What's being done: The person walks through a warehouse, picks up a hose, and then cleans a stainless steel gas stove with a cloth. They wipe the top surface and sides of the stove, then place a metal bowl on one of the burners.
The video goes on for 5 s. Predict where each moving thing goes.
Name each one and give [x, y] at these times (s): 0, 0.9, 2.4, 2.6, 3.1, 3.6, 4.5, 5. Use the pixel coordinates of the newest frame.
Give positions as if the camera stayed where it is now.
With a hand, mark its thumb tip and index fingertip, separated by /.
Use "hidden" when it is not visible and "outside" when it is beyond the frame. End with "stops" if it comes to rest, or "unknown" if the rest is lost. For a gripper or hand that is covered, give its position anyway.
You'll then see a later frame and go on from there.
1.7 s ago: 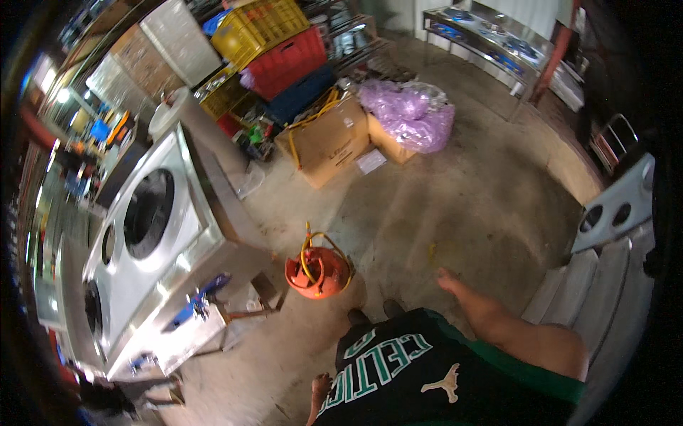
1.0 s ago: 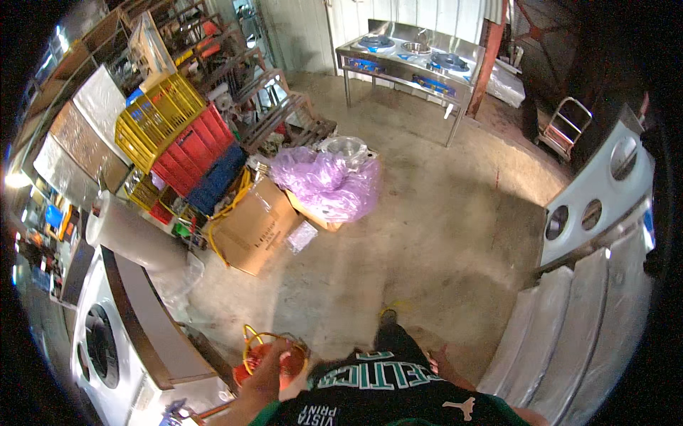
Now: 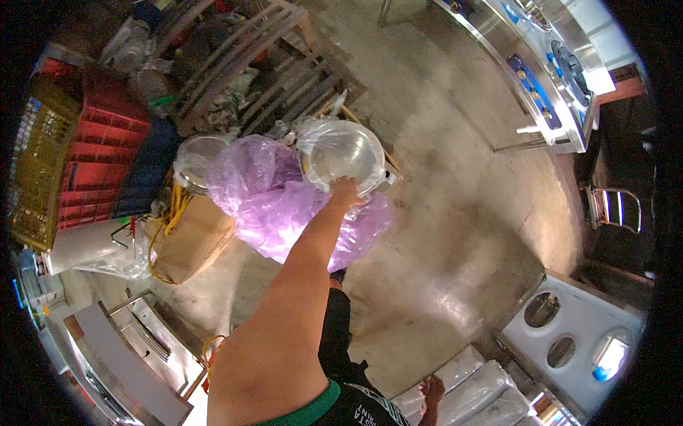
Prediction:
stainless steel bowl: [344, 158] [344, 159] [339, 174] [352, 180] [333, 192] [332, 198] [331, 208] [335, 206]
clear plastic wrapper: [333, 144] [333, 150] [336, 178] [348, 185] [331, 202] [328, 209] [334, 215] [333, 213]
left hand: [362, 201]/[351, 182] [356, 188]/[355, 187] [348, 210]/[340, 196] [359, 220]/[339, 205] [343, 238]/[320, 228] [309, 202]/[308, 187] [359, 196]/[344, 177] [366, 195]/[355, 188]
right hand: [431, 379]/[428, 377] [434, 360]/[436, 356] [374, 165]/[372, 166] [367, 161]/[367, 168] [337, 184]/[338, 180] [353, 186]/[359, 191] [338, 177]/[343, 173] [341, 164]/[361, 165]

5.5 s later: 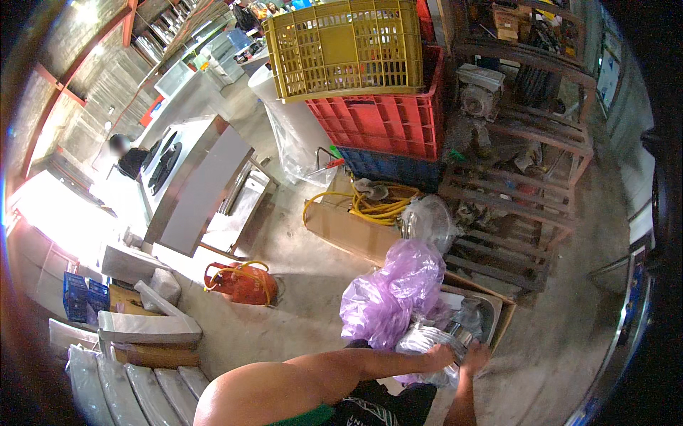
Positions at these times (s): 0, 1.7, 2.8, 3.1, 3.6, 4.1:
stainless steel bowl: [438, 344] [446, 340] [449, 366] [440, 364] [420, 350] [228, 310]
clear plastic wrapper: [428, 346] [461, 331] [469, 346] [462, 358] [447, 327] [454, 316]
purple plastic bag: [392, 295] [394, 298] [405, 313] [389, 326] stops
left hand: [444, 364]/[446, 355] [391, 297]/[373, 283] [403, 327]/[403, 335] [410, 319]/[422, 325] [371, 336]/[374, 331] [203, 320]/[210, 321]
right hand: [477, 343]/[481, 349] [458, 356]/[473, 348] [513, 378]/[507, 369] [497, 395]/[491, 380] [490, 362]/[487, 348] [502, 309]/[502, 309]

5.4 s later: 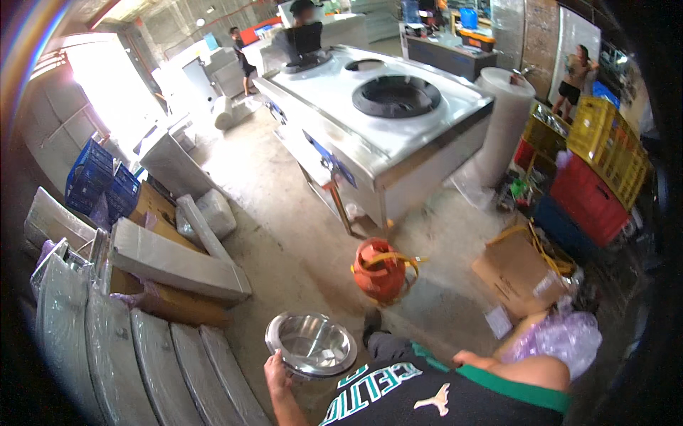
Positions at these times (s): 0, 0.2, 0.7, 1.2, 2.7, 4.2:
stainless steel bowl: [311, 344] [272, 277] [291, 56] [362, 51] [369, 73] hidden
left hand: [276, 351]/[283, 355] [238, 281]/[244, 282] [262, 74]/[264, 74] [341, 54]/[346, 56] [379, 73]/[382, 73] [391, 50]/[396, 42]
right hand: [451, 366]/[457, 362] [418, 314]/[418, 318] [392, 304]/[392, 311] [365, 272]/[360, 278] [332, 286]/[327, 287] [304, 362]/[304, 365]

